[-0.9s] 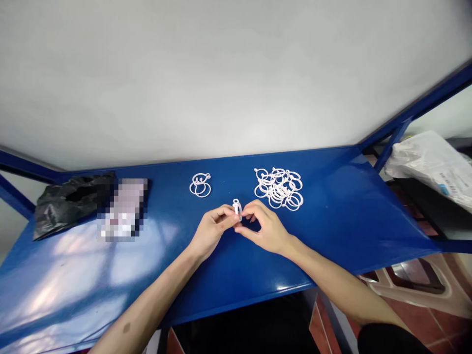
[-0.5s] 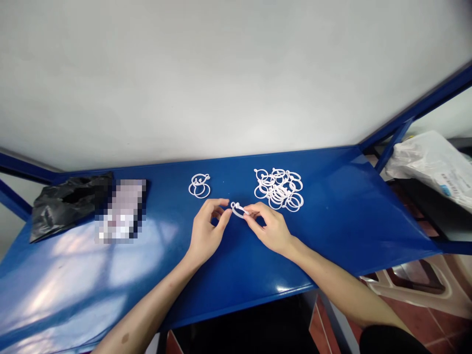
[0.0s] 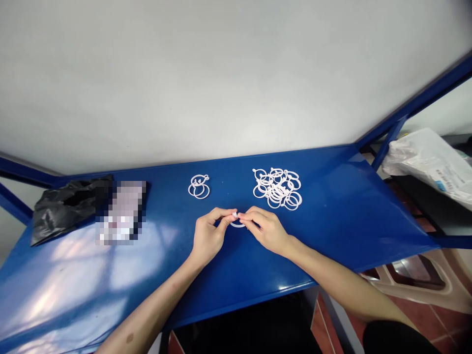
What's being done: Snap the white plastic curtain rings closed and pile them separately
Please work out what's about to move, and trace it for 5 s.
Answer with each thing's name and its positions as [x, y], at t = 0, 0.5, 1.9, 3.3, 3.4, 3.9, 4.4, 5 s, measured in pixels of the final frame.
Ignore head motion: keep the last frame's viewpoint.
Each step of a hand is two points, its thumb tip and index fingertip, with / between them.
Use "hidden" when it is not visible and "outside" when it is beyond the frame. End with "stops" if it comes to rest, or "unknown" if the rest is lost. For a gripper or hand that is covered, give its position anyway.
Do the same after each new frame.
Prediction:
white plastic curtain ring: [237, 220] [238, 221] [237, 208] [284, 180] [293, 178] hidden hidden hidden
left hand: [234, 214]/[237, 214] [235, 215]/[240, 214] [231, 215]/[232, 209] [209, 195]/[206, 183] [206, 195]/[203, 184] [202, 193]/[197, 185] [203, 194]/[201, 190] [203, 195]/[200, 192]
right hand: [243, 221]/[237, 220] [243, 222]/[235, 222] [241, 207]/[238, 202] [281, 177]/[277, 174] [288, 174]/[285, 172] [286, 175]/[285, 173] [266, 185]/[264, 183] [257, 192]/[252, 191]

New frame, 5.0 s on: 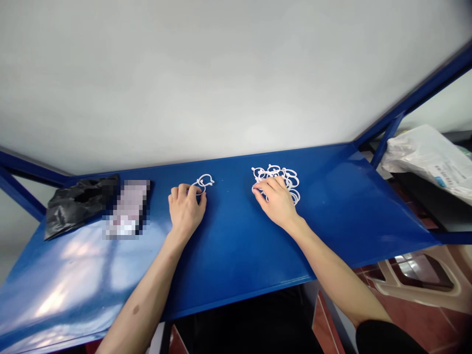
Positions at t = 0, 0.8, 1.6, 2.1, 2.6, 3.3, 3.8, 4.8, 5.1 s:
white plastic curtain ring: [205, 182] [211, 188] [235, 206] [236, 212] [235, 215] [283, 181] hidden hidden hidden
white plastic curtain ring: [196, 189] [196, 189] [196, 189] [196, 189] [196, 189] [198, 192] [226, 200] [230, 207] [231, 209]
left hand: [203, 193]/[200, 190] [213, 195]/[215, 194] [235, 208]/[234, 211] [232, 208]/[236, 210] [231, 211]/[235, 213] [203, 197]/[200, 196] [230, 211]/[230, 212] [225, 204]/[226, 205] [228, 205]/[228, 202]
right hand: [255, 189]/[250, 189] [246, 199]/[240, 195] [238, 210]/[232, 207] [239, 208]/[237, 210] [238, 214]/[234, 217] [279, 177]/[277, 177] [239, 204]/[237, 199] [237, 208]/[235, 207] [239, 207]/[235, 205]

